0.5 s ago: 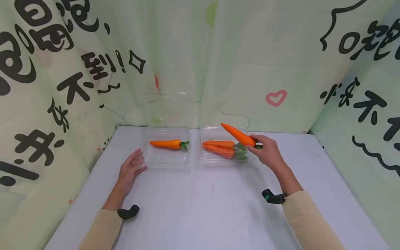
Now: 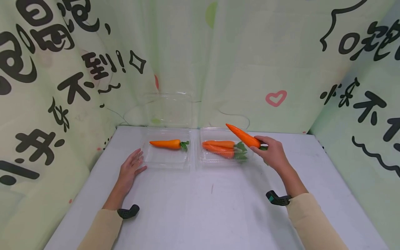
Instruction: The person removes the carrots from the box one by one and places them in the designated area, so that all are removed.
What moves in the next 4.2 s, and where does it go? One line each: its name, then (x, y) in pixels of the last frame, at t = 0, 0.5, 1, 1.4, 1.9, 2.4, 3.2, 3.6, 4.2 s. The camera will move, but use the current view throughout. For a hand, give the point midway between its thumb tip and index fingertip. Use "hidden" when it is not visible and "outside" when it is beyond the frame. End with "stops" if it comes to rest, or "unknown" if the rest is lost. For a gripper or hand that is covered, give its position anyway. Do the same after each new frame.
orange carrot with large green leaves: (244, 137) (251, 137) (255, 140) (259, 141) (262, 143) (265, 146) (268, 151) (266, 153) (267, 157)
right hand: (257, 142) (263, 143) (267, 145) (270, 146) (274, 148) (277, 151) (279, 156) (277, 158) (277, 162)

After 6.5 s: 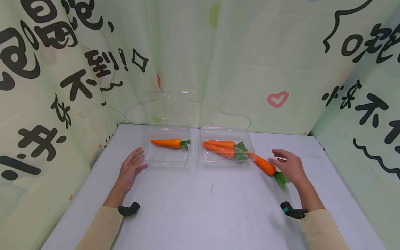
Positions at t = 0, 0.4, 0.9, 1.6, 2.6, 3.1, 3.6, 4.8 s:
right hand: (273, 153) (270, 150) (266, 148) (257, 146) (251, 146) (248, 145) (245, 145) (233, 143)

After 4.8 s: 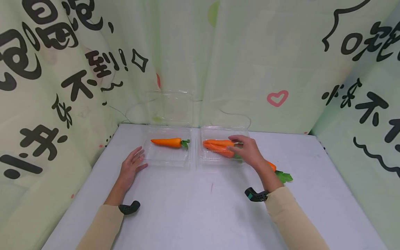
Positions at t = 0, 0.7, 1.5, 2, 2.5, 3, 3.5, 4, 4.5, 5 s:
right hand: (233, 143) (224, 142) (215, 141) (209, 141) (203, 140) (199, 140) (195, 140) (191, 140) (189, 140) (187, 140)

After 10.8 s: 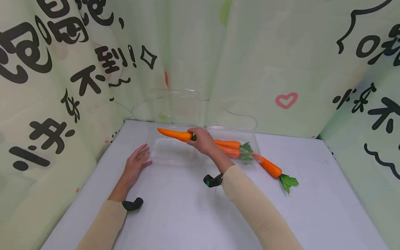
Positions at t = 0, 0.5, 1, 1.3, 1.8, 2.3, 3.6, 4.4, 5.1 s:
yellow-orange carrot with short leaves: (177, 135) (182, 133) (186, 134) (188, 134) (192, 134) (197, 133) (211, 135) (219, 136) (227, 137)
right hand: (192, 137) (198, 136) (201, 136) (203, 136) (207, 136) (212, 136) (226, 138) (234, 139) (242, 140)

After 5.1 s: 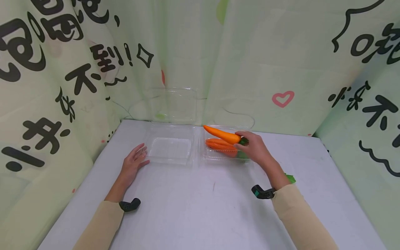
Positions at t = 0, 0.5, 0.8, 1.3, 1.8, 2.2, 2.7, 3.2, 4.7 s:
yellow-orange carrot with short leaves: (224, 135) (232, 135) (237, 136) (244, 138) (252, 138) (257, 139) (263, 140) (271, 147) (273, 155)
right hand: (239, 139) (246, 139) (251, 140) (258, 142) (266, 142) (271, 143) (277, 146) (284, 152) (285, 159)

